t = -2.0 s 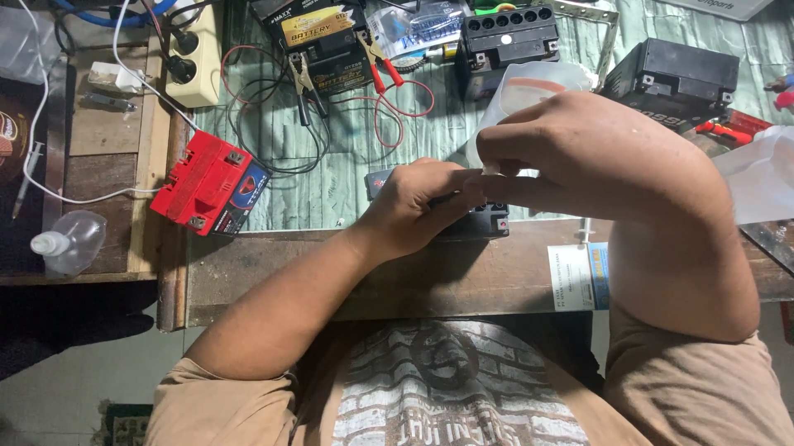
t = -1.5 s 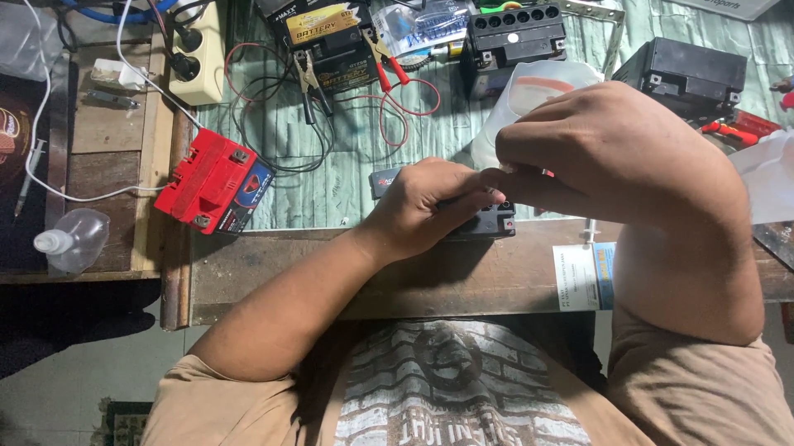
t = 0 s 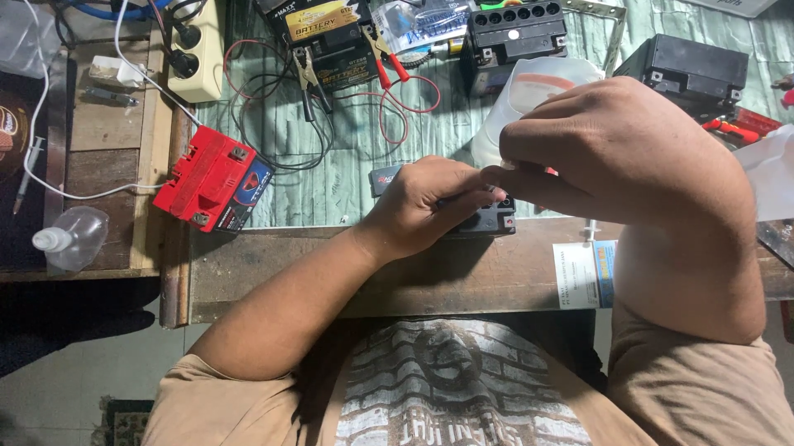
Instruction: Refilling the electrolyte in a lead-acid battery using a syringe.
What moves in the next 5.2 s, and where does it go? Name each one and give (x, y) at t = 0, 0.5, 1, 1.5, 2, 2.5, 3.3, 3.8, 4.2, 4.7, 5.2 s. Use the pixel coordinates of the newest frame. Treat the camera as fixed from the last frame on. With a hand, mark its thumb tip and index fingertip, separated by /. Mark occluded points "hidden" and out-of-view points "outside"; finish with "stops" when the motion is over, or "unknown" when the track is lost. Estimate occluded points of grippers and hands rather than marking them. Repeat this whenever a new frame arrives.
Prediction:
clear syringe with brownish tip: (502, 177) (503, 175) (493, 179) (494, 180) (501, 180) (520, 173) (625, 116) (657, 34) (654, 23) (645, 14) (646, 25)
left hand: (493, 197)/(509, 181) (493, 198)/(508, 185) (480, 199)/(494, 174) (445, 191)/(490, 174) (418, 170)/(451, 158) (427, 170)/(454, 162) (431, 171)/(456, 160) (436, 171)/(457, 160) stops
right hand: (489, 171)/(555, 166) (490, 172)/(553, 168) (482, 211)/(499, 134) (480, 200)/(499, 158) (492, 201)/(529, 147) (512, 193)/(569, 136) (593, 132)/(675, 65) (639, 38)/outside (648, 36)/outside outside/(633, 35) outside/(625, 1)

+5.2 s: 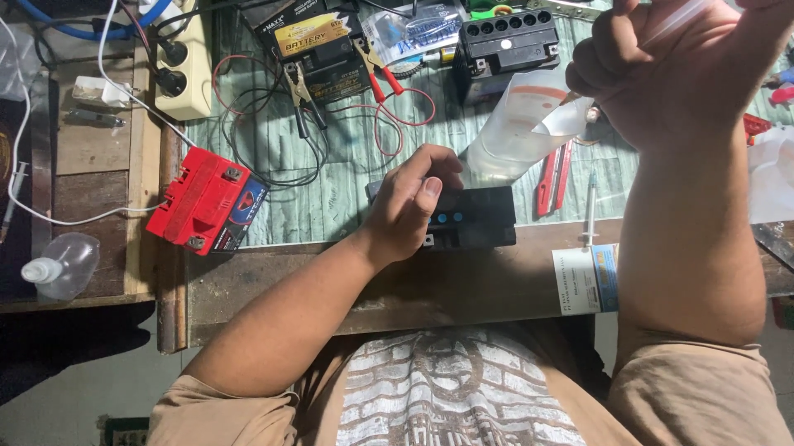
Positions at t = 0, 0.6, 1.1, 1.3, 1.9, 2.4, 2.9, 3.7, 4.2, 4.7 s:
clear syringe with brownish tip: (643, 41) (652, 47) (658, 48) (656, 49) (659, 50) (655, 51) (649, 57) (633, 66) (637, 66) (627, 68)
right hand: outside/(620, 15) outside/(634, 9) (743, 1)/(677, 48) (746, 3)/(663, 37) (746, 12)/(674, 62) (779, 19)/(673, 51) (715, 17)/(684, 53) (760, 11)/(683, 64) (736, 9)/(681, 70) (697, 5)/(675, 61)

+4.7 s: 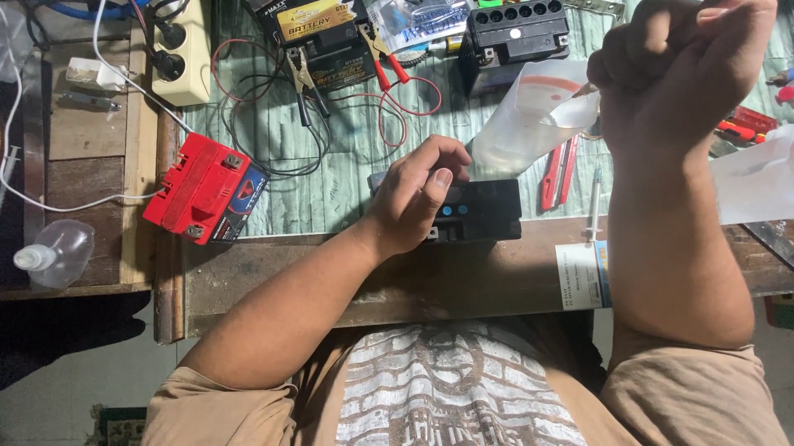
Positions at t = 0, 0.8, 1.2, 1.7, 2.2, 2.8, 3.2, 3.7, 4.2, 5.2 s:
clear syringe with brownish tip: (643, 59) (634, 65) (631, 66) (635, 63) (643, 61) (583, 129) (539, 178) (500, 192) (473, 191) (487, 193)
left hand: (448, 175)/(465, 169) (450, 174)/(465, 170) (449, 174)/(464, 170) (448, 173)/(464, 169) (447, 175)/(465, 169) (447, 175)/(465, 170) (448, 175)/(465, 168) (448, 173)/(466, 166) (448, 173)/(465, 168) (489, 211)/(500, 195)
right hand: outside/(692, 53) (697, 14)/(659, 63) (675, 34)/(676, 56) (688, 28)/(691, 37) (700, 12)/(696, 42) (739, 56)/(740, 71) (549, 169)/(570, 162) (509, 185)/(509, 177) (495, 199)/(481, 197) (487, 206)/(485, 194)

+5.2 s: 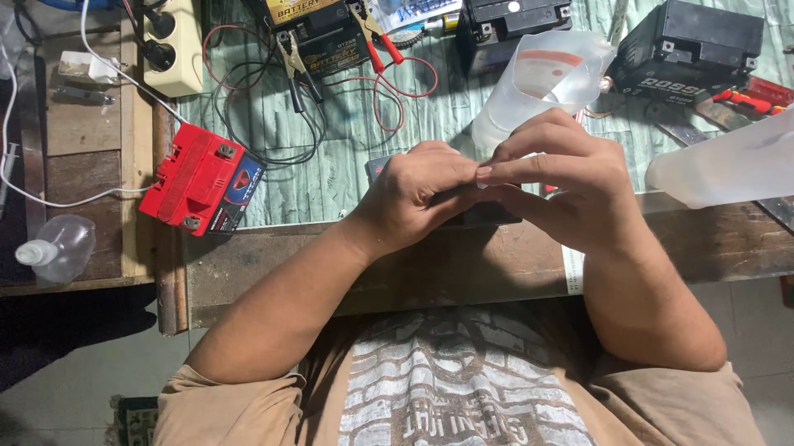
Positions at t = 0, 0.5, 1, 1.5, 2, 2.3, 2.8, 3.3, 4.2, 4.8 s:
right hand: (484, 189)/(481, 176) (477, 190)/(503, 168) (487, 187)/(520, 160) (490, 188)/(542, 144) (496, 182)/(559, 133) (507, 174)/(578, 120) (496, 172)/(534, 147) (485, 181)/(500, 164) (488, 181)/(500, 171) (496, 161)/(511, 165)

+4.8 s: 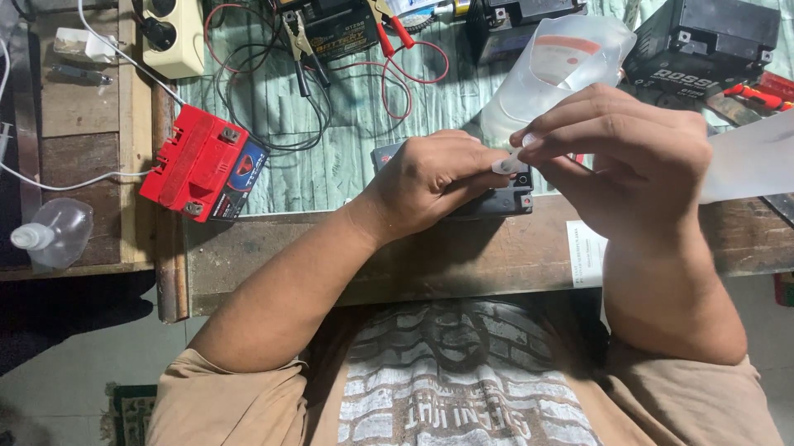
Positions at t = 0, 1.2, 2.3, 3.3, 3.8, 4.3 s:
clear syringe with brownish tip: (507, 165) (511, 159) (696, 47) outside (698, 11) (691, 18)
left hand: (503, 184)/(515, 161) (504, 190)/(481, 189) (446, 160)/(485, 117) (445, 152)/(484, 123) stops
right hand: (514, 148)/(530, 153) (490, 185)/(496, 147) (721, 64)/outside outside outside outside

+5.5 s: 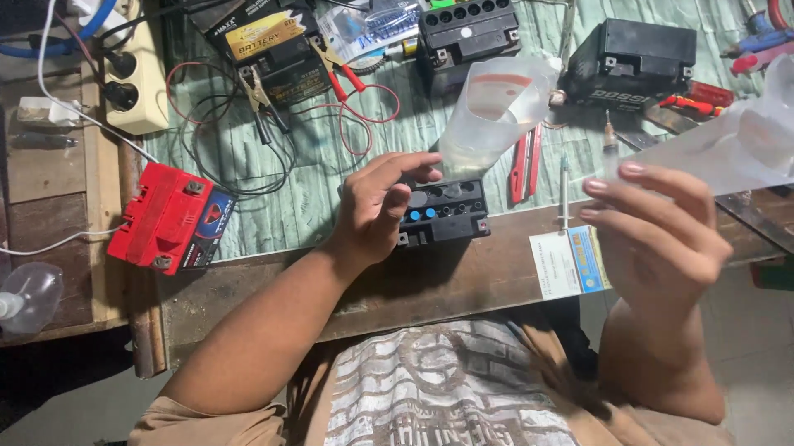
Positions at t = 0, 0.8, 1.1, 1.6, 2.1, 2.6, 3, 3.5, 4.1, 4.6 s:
clear syringe with brownish tip: (610, 159) (539, 207) (539, 207) (539, 207) (539, 207) (539, 207) (539, 207) hidden hidden hidden
slim syringe with white plunger: (564, 196) (564, 196) (564, 196) (561, 193) (555, 216) (568, 201) (590, 175) (480, 176) (458, 192) (453, 189)
left hand: (400, 194)/(439, 162) (398, 192)/(435, 166) (376, 197)/(417, 169) (403, 180)/(428, 174) (399, 178)/(426, 172) (395, 172)/(422, 164) (391, 167)/(417, 159) (388, 167)/(414, 159) (410, 178)/(427, 173) (442, 201)/(449, 176)
right hand: (594, 212)/(582, 212) (598, 233)/(560, 216) (596, 236)/(569, 219) (570, 218)/(556, 213) (567, 222)/(566, 221) (565, 227)/(568, 218) (586, 212)/(618, 147) (471, 193)/(492, 158) (456, 207)/(468, 181) (449, 207)/(465, 178)

